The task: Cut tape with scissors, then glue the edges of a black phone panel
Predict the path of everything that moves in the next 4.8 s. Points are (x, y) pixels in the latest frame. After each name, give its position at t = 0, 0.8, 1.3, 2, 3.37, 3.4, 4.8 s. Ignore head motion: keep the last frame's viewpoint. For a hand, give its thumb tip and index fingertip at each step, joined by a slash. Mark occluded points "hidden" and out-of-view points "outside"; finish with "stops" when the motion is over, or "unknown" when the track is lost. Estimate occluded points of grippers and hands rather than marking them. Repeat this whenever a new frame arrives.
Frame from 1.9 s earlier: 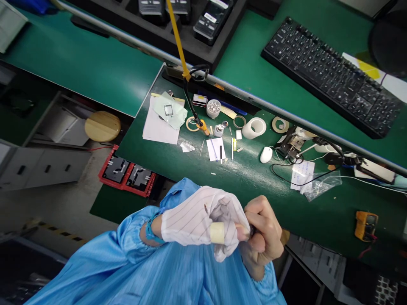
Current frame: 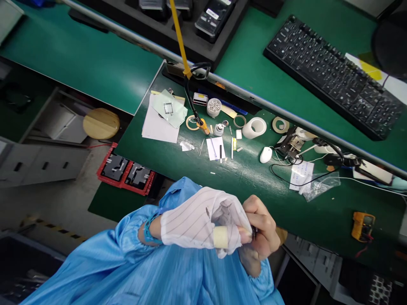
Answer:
left hand: (262, 246)/(235, 237) (273, 261)/(236, 238) (277, 260)/(236, 236) (264, 252)/(233, 235) (255, 243)/(237, 235) stops
right hand: (257, 234)/(235, 225) (260, 240)/(236, 224) (254, 232)/(237, 225) (256, 232)/(236, 224) (256, 235)/(237, 225) (256, 236)/(237, 226) (256, 243)/(237, 225)

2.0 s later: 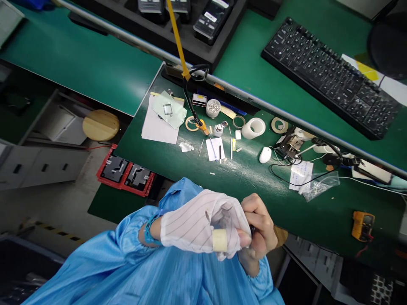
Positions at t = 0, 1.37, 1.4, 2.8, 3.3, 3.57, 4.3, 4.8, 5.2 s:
black and white pen-shaped tool: (252, 230) (253, 232) (253, 232) (254, 235) (256, 236) (255, 238) (254, 237) (255, 237) (264, 221)
left hand: (263, 251)/(232, 235) (254, 242)/(236, 235) (256, 243)/(236, 235) (255, 242)/(235, 238) (261, 254)/(236, 239) (259, 250)/(237, 236) (248, 237)/(236, 239) (255, 245)/(237, 245) (251, 231)/(237, 227)
right hand: (255, 232)/(235, 225) (254, 235)/(236, 225) (254, 236)/(236, 226) (254, 242)/(236, 225) (261, 240)/(238, 229) (257, 236)/(238, 229) (256, 239)/(236, 227) (259, 240)/(236, 228) (284, 233)/(244, 220)

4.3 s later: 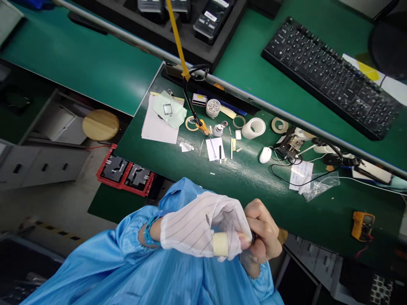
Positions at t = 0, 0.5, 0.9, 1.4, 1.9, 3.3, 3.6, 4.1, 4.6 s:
black and white pen-shaped tool: (254, 237) (255, 238) (264, 222) (263, 213) (253, 216) (249, 218) stops
left hand: (248, 238)/(236, 240) (255, 246)/(237, 245) (251, 232)/(237, 228) (263, 225)/(234, 222) (268, 219)/(234, 222) (270, 233)/(232, 225) (270, 232)/(233, 227) (270, 233)/(233, 229) (273, 232)/(234, 227)
right hand: (256, 240)/(236, 227) (259, 241)/(236, 228) (284, 234)/(244, 221) (271, 212)/(248, 218) (255, 224)/(236, 222) (249, 225)/(235, 224) stops

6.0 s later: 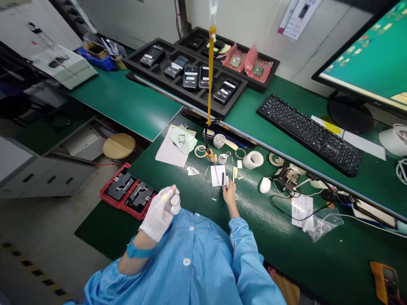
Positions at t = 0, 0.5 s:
left hand: (182, 186)/(172, 193) (173, 193)/(164, 201)

